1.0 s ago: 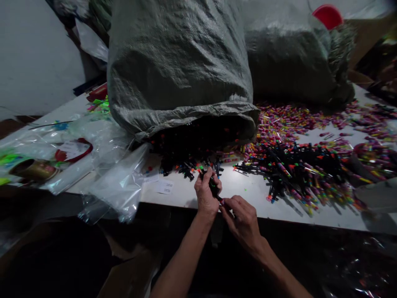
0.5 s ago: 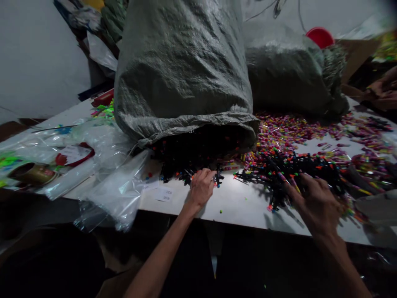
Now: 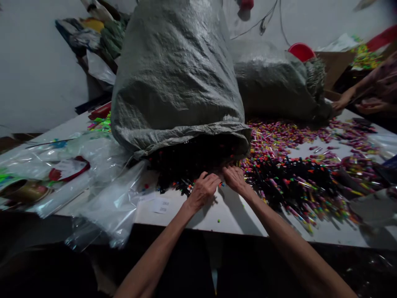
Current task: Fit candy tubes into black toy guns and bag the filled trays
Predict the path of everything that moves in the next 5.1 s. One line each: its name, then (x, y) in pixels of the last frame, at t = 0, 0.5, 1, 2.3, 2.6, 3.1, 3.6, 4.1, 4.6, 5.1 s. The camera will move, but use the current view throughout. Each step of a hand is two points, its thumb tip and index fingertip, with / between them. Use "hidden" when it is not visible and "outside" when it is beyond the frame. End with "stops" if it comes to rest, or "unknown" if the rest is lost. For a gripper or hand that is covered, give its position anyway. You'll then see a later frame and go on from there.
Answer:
black toy gun with orange tip: (213, 182) (214, 199) (211, 201) hidden hidden hidden hidden hidden hidden hidden
pink candy tube: hidden (230, 199) (223, 219) hidden hidden hidden hidden hidden hidden hidden
black toy gun with orange tip: hidden hidden hidden hidden (185, 190) (195, 199) (204, 198) (208, 198) (212, 200) (214, 198)
pink candy tube: hidden hidden hidden hidden hidden (226, 177) (213, 214) (217, 216) (222, 219) (224, 220)
left hand: (216, 186)/(222, 183) (217, 190)/(217, 193) (203, 180)/(206, 187) (189, 187)/(196, 177) (186, 178)/(191, 174) (198, 188)/(196, 189) (196, 182)/(201, 193) (201, 184)/(205, 194) (205, 185)/(209, 195) (207, 186)/(212, 194)
right hand: (226, 174)/(223, 173) (231, 202)/(228, 198) (226, 222)/(220, 218) unknown

